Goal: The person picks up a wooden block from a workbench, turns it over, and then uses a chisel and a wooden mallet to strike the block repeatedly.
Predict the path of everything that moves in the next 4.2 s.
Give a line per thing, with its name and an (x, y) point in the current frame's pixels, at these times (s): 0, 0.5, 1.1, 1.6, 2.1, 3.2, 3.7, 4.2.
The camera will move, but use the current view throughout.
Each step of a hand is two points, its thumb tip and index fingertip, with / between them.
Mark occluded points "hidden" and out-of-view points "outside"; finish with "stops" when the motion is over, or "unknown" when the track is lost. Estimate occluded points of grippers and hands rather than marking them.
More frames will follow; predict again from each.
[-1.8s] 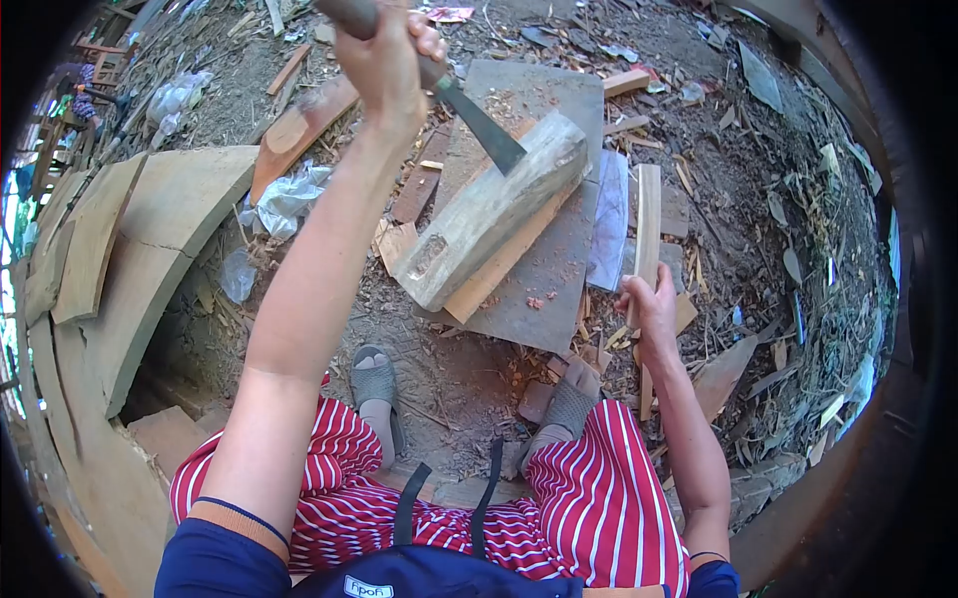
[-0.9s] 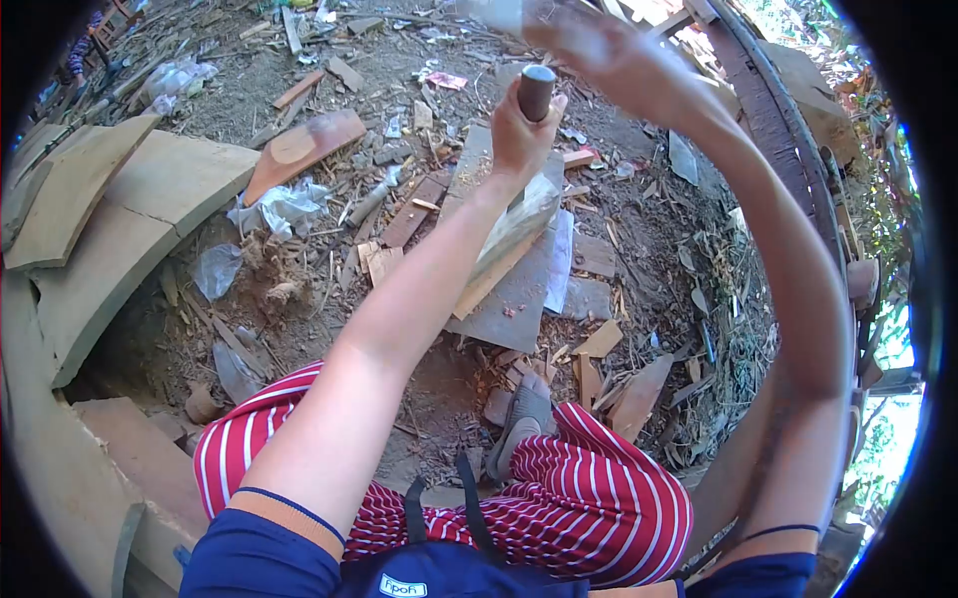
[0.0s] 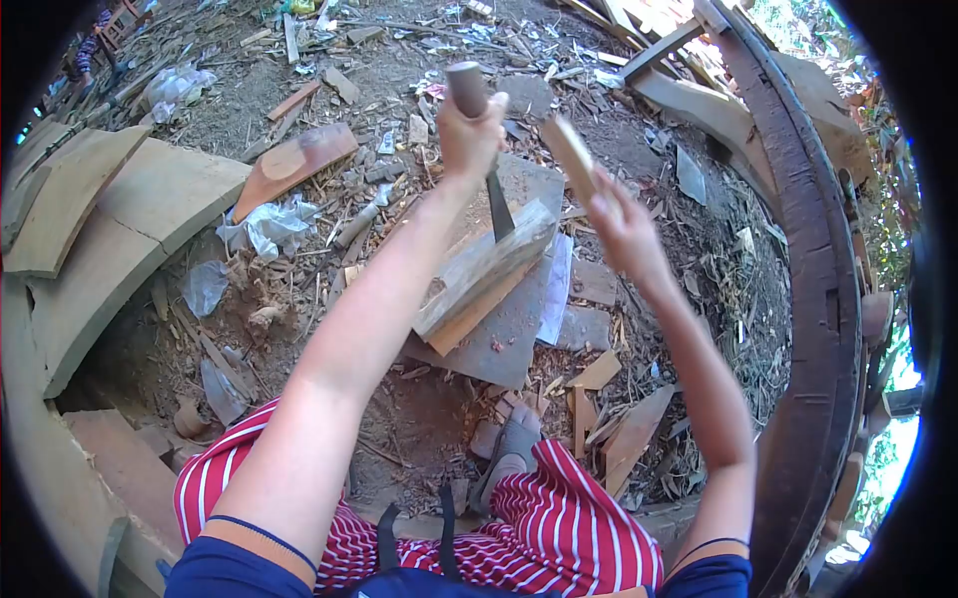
chisel with wooden handle: (485, 152) (426, 178) (490, 153) (493, 154) (496, 153) (538, 136) (493, 147) (464, 152)
wooden stick mallet: (581, 176) (552, 230) (554, 228) (554, 227) (553, 228) (632, 62) (564, 221) (553, 242)
left hand: (508, 97)/(489, 101) (403, 134)/(397, 142) (494, 73)/(482, 98) (499, 73)/(489, 103) (504, 74)/(491, 100) (572, 120)/(545, 99) (507, 88)/(489, 85) (444, 84)/(433, 99)
right hand: (593, 202)/(595, 175) (557, 263)/(567, 224) (562, 259)/(570, 228) (561, 261)/(570, 228) (561, 261)/(569, 228) (599, 72)/(579, 15) (578, 240)/(578, 212) (571, 257)/(565, 236)

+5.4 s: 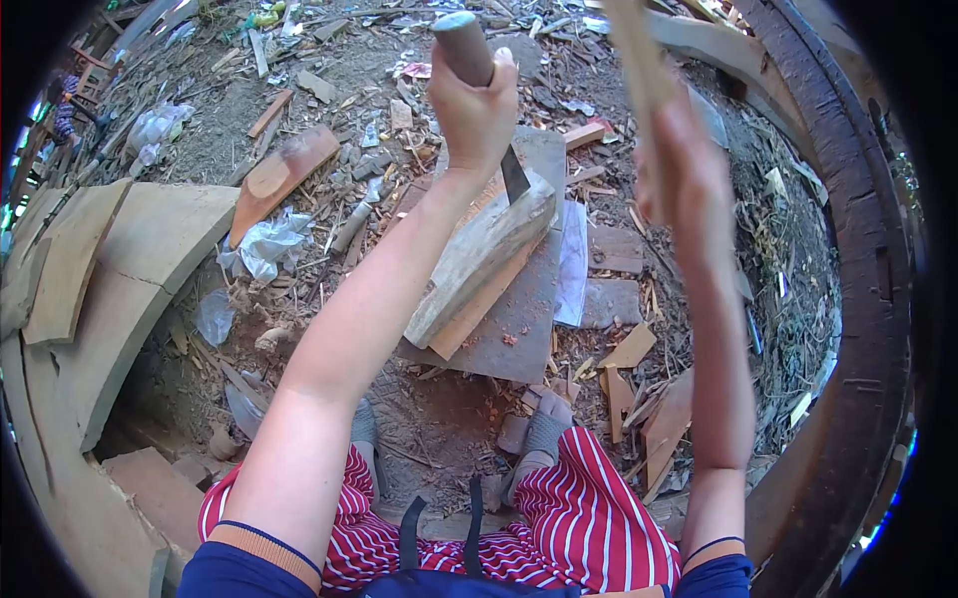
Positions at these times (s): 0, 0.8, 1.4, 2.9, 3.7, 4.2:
chisel with wooden handle: (491, 117) (503, 96) (428, 146) (460, 135) (511, 117) (458, 128)
wooden stick mallet: (644, 82) (485, 23) (550, 213) (552, 213) outside (570, 162)
left hand: (500, 54)/(476, 53) (531, 68)/(498, 41) (390, 102)/(382, 111) (448, 55)/(426, 69) (539, 95)/(508, 67) (451, 63)/(433, 64)
right hand: (670, 111)/(659, 85) (571, 35)/outside (566, 245)/(573, 209) (568, 247)/(573, 212) outside (590, 203)/(598, 161)

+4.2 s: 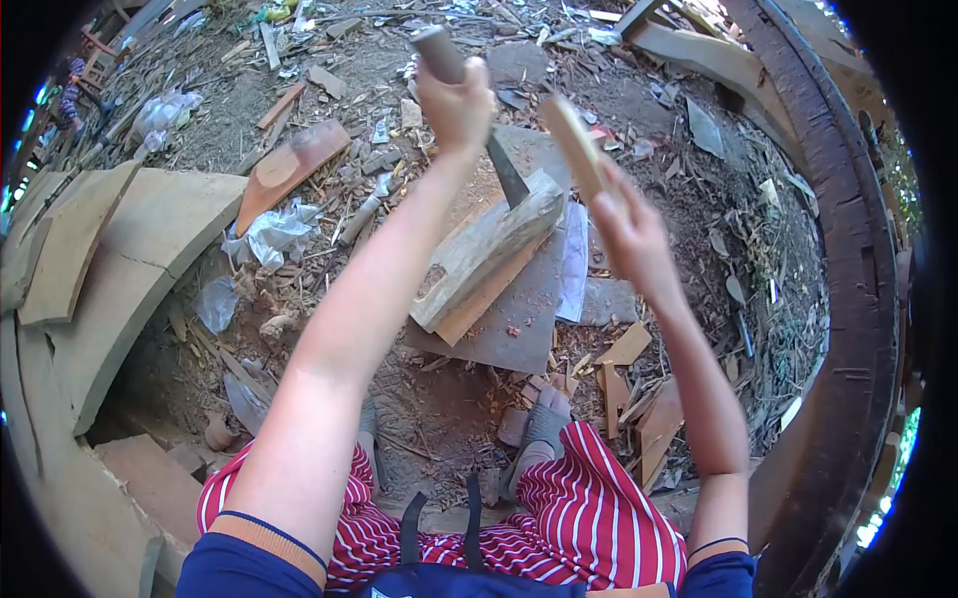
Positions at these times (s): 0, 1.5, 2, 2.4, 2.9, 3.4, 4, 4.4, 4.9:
chisel with wooden handle: (479, 126) (459, 144) (469, 137) (472, 138) (474, 139) (485, 134) (497, 108) (482, 111) (509, 114)
wooden stick mallet: (581, 161) (560, 210) (559, 209) (560, 209) (560, 210) (560, 208) (492, 29) outside (568, 43)
left hand: (476, 65)/(460, 64) (442, 65)/(425, 79) (466, 57)/(444, 70) (470, 57)/(448, 70) (471, 58)/(451, 71) (499, 60)/(476, 66) (526, 88)/(491, 65) (512, 85)/(480, 67) (541, 93)/(507, 71)
right hand: (599, 198)/(606, 162) (570, 248)/(579, 210) (570, 247)/(579, 211) (571, 248)/(578, 211) (570, 249)/(579, 211) (571, 248)/(580, 211) (572, 32)/outside outside (600, 78)/(574, 15)

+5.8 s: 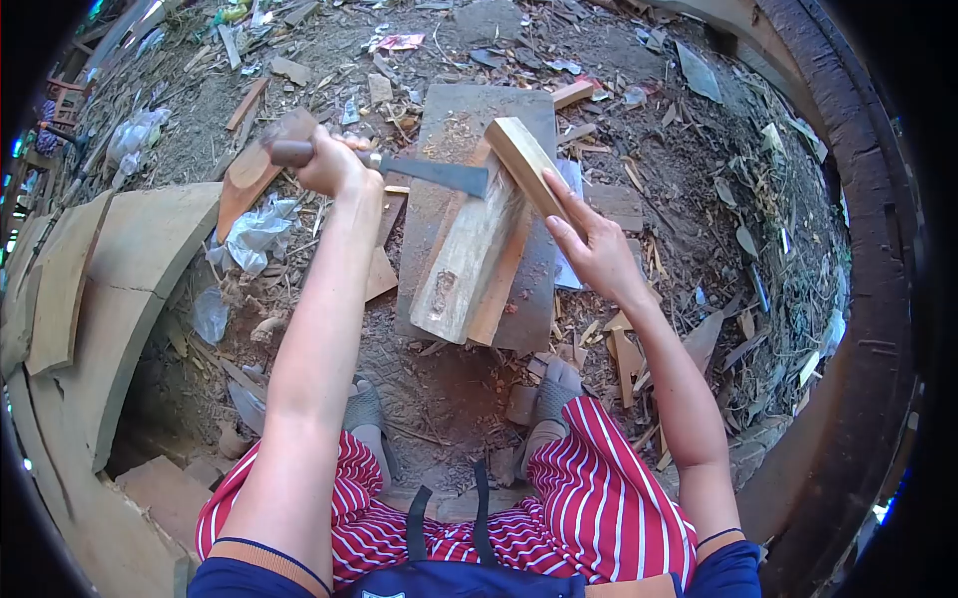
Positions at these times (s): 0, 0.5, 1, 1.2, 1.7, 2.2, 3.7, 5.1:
chisel with wooden handle: (376, 160) (397, 126) (398, 125) (412, 121) (431, 107) (416, 104) (380, 156) (430, 126)
wooden stick mallet: (530, 172) (533, 172) (531, 170) (532, 171) (598, 23) outside (538, 178) (572, 102)
left hand: (322, 125)/(319, 137) (347, 62)/(345, 81) (353, 65)/(348, 80) (369, 51)/(357, 65) (436, 48)/(393, 48) (447, 59)/(395, 53) (327, 123)/(308, 136) (432, 55)/(353, 47)
right hand: (552, 221)/(551, 170) (554, 222)/(553, 172) (554, 222)/(552, 173) (555, 222)/(553, 173) (628, 100)/(624, 33) (448, 3)/outside (555, 234)/(553, 179) (586, 173)/(592, 101)

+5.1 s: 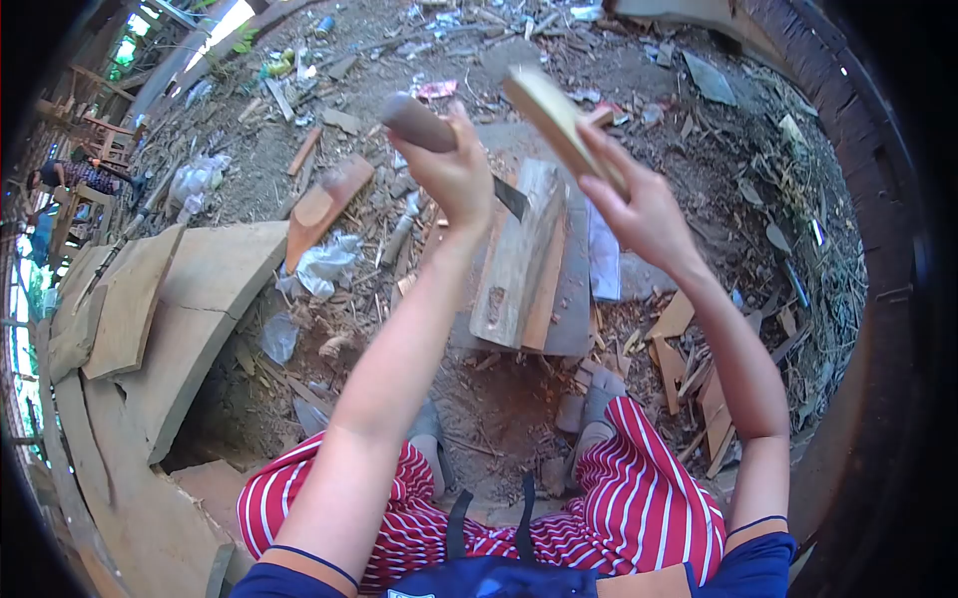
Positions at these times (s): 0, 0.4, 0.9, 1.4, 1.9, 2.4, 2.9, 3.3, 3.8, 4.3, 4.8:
chisel with wooden handle: (461, 161) (467, 143) (455, 173) (399, 227) (421, 175) (440, 165) (450, 179) (453, 177) (445, 167) (513, 202) (445, 176)
wooden stick mallet: (563, 129) (370, 12) (612, 211) (680, 325) (641, 242) (591, 191) (591, 194) (596, 200) (542, 36) (360, 144) (523, 127)
pale wooden block with mortise: (518, 254) (518, 254) (518, 254) (544, 268) stops
left hand: (455, 107)/(396, 106) (498, 118)/(432, 104) (424, 119)/(374, 129) (341, 196)/(323, 220) (371, 105)/(360, 126) (380, 108)/(385, 128) (384, 142)/(375, 149) (386, 141)/(378, 150) (436, 130)/(376, 131) (476, 153)/(407, 139) (412, 140)/(355, 147)
right hand: (583, 182)/(579, 125) (486, 92)/(401, 16) (634, 288)/(637, 210) (685, 363)/(693, 322) (657, 279)/(658, 250) (604, 225)/(616, 202) (604, 228)/(615, 205) (609, 232)/(619, 209) (513, 70)/outside (408, 146)/(379, 135) (542, 166)/(535, 124)

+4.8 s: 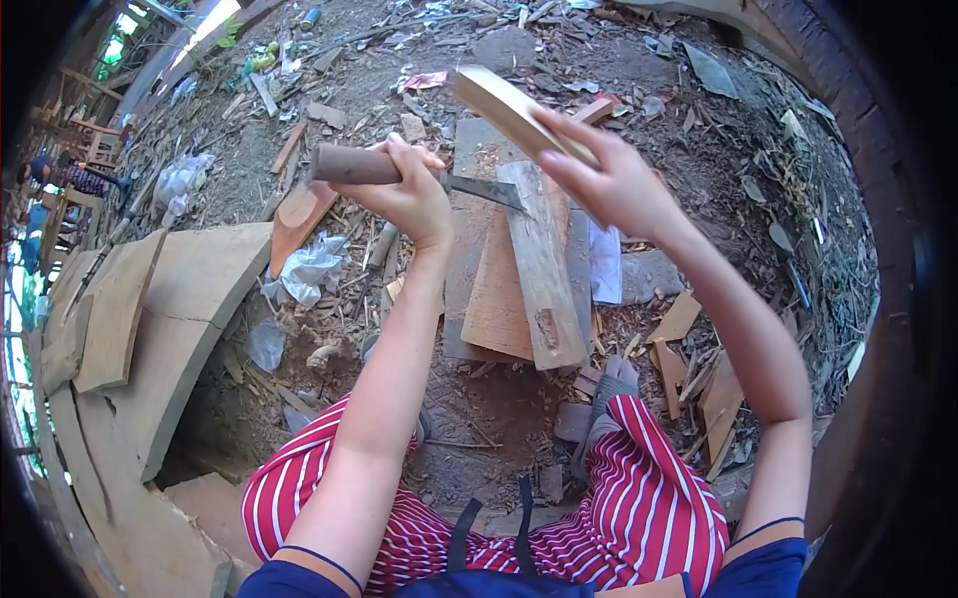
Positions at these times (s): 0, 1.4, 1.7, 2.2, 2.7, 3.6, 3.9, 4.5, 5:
chisel with wooden handle: (434, 178) (444, 198) (446, 202) (442, 178) (446, 171) (484, 183) (459, 191) (421, 219) (455, 196)
wooden stick mallet: (524, 123) (549, 186) (547, 185) (575, 46) (239, 177) (441, 158) (572, 184) (564, 211) (566, 211)
left hand: (397, 139)/(333, 148) (380, 140)/(370, 156) (383, 146)/(362, 162) (453, 133)/(378, 140) (487, 140)/(421, 139) (530, 148)/(450, 123) (442, 135)/(374, 137) (357, 189)/(368, 201) (393, 134)/(377, 157)
right hand: (546, 168)/(537, 119) (567, 229)/(561, 182) (567, 229)/(561, 182) (550, 84)/(533, 3) (402, 233)/(237, 99) (533, 229)/(474, 109) (588, 228)/(585, 178) (577, 259)/(580, 207) (579, 258)/(580, 208)

